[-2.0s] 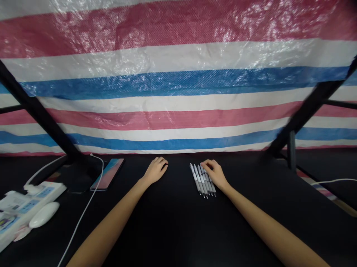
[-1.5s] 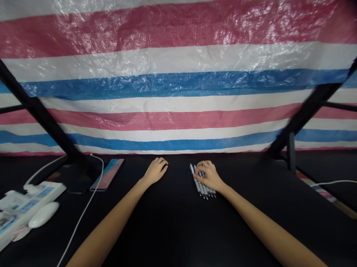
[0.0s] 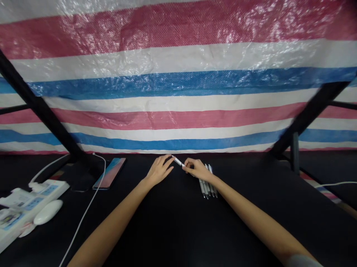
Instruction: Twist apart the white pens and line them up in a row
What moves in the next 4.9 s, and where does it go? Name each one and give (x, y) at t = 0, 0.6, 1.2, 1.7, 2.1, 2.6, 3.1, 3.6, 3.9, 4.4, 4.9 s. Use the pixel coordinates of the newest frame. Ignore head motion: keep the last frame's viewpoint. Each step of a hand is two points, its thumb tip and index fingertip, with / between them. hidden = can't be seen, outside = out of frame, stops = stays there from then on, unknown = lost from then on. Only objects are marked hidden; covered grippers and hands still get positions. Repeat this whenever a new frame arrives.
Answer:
white pen with grey grip: (183, 165) (182, 165) (182, 166) (181, 168) (181, 166) (181, 166) (181, 164) (181, 162) (179, 163) (175, 165) (169, 167)
left hand: (172, 167)/(175, 157) (170, 163)/(173, 161) (174, 167)/(172, 168) (172, 166)/(172, 168) (173, 167)/(173, 167) (173, 167)/(173, 164) (171, 166)/(167, 160) (167, 161)/(167, 161) (166, 157)/(163, 165) (159, 158)/(157, 168) (150, 160)/(149, 171)

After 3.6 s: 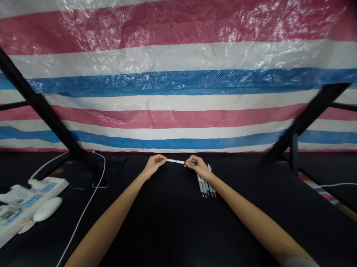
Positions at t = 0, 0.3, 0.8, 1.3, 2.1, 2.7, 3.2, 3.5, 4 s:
white pen with grey grip: (181, 162) (179, 162) (175, 164) (169, 166) (171, 166) (177, 169) (177, 169) (176, 167) (176, 166)
left hand: (167, 160)/(166, 160) (166, 157)/(163, 164) (159, 157)/(157, 167) (150, 159)/(149, 170) (154, 160)/(153, 170) (163, 168)/(160, 174) (163, 169)/(162, 170) (163, 168)/(162, 168) (162, 166)/(161, 166)
right hand: (185, 163)/(188, 164) (184, 165)/(187, 165) (184, 167)/(187, 165) (185, 167)/(187, 165) (184, 167)/(186, 166) (183, 170)/(183, 169) (183, 165)/(181, 165) (184, 165)/(182, 163) (184, 163)/(186, 171)

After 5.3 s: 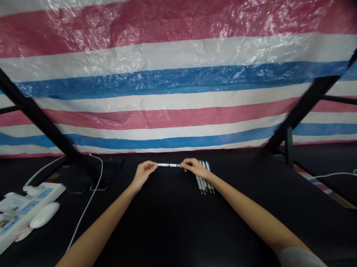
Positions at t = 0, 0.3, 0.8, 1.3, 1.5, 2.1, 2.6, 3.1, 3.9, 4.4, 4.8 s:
white pen with grey grip: (172, 165) (173, 166) (173, 167) (174, 167) (173, 167) (161, 166) (154, 172) (155, 175) (155, 174) stops
left hand: (158, 165)/(157, 166) (159, 166)/(158, 166) (159, 166)/(159, 166) (158, 167)/(159, 167) (158, 167)/(159, 166) (156, 155)/(157, 157) (153, 152)/(152, 164) (157, 156)/(154, 163) (156, 156)/(154, 161) stops
right hand: (180, 163)/(184, 170) (181, 162)/(184, 172) (181, 162)/(189, 175) (181, 163)/(190, 175) (181, 162)/(190, 175) (183, 160)/(188, 173) (190, 151)/(190, 165) stops

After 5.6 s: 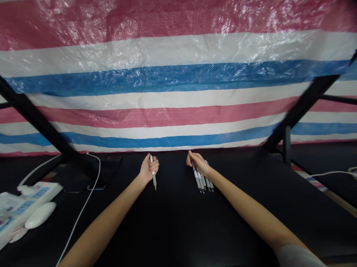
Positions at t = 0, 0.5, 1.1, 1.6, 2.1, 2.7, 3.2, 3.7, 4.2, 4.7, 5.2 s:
white pen with grey grip: (153, 173) (154, 175) (159, 173) (162, 176) stops
white pen with grey grip: (196, 177) (196, 177) (196, 177) (196, 177) (196, 168) (196, 158) (188, 160) (183, 163) stops
left hand: (151, 154)/(152, 159) (153, 156)/(151, 160) (164, 162)/(164, 153) (164, 163)/(166, 160) (167, 166)/(167, 160) (167, 164)/(167, 157) (167, 167)/(167, 168) (169, 167)/(170, 164) (168, 166)/(169, 162) (166, 162)/(167, 163) (166, 163)/(167, 163)
right hand: (189, 150)/(190, 162) (191, 148)/(191, 161) (189, 154)/(193, 160) (190, 171)/(197, 170) (191, 159)/(195, 163) (191, 154)/(191, 157) (190, 161)/(186, 162) (188, 165)/(184, 165) (187, 165)/(182, 165) (187, 164)/(185, 166) (188, 166)/(188, 166)

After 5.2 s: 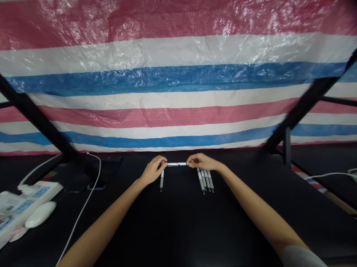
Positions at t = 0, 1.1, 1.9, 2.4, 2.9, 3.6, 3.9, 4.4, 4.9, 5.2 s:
left hand: (166, 163)/(167, 163) (166, 163)/(167, 162) (161, 158)/(161, 165) (159, 157)/(159, 164) (159, 157)/(159, 165) (162, 159)/(161, 166) (162, 158)/(161, 165) (163, 158)/(163, 166) (165, 162)/(166, 166) (167, 164)/(168, 165)
right hand: (188, 166)/(188, 166) (189, 164)/(188, 164) (190, 165)/(190, 164) (194, 164)/(194, 163) (195, 164)/(195, 163) (189, 167)/(188, 166) (187, 167)/(187, 166) (187, 167)/(186, 167) (187, 165)/(187, 167) (188, 165)/(188, 168)

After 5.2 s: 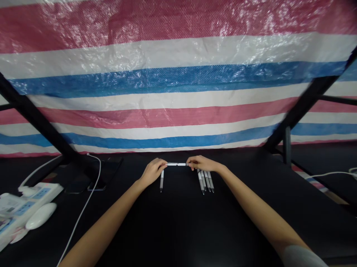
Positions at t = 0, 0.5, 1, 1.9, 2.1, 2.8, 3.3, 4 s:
white pen with grey grip: (181, 165) (181, 164) (181, 164) (181, 164) (181, 164) (181, 164) (181, 164) (172, 164)
left hand: (167, 165)/(168, 166) (165, 162)/(166, 167) (166, 164)/(166, 166) (167, 165)/(166, 166) (167, 165)/(166, 166) (166, 165)/(167, 166) (166, 162)/(166, 163) (165, 148)/(169, 152)

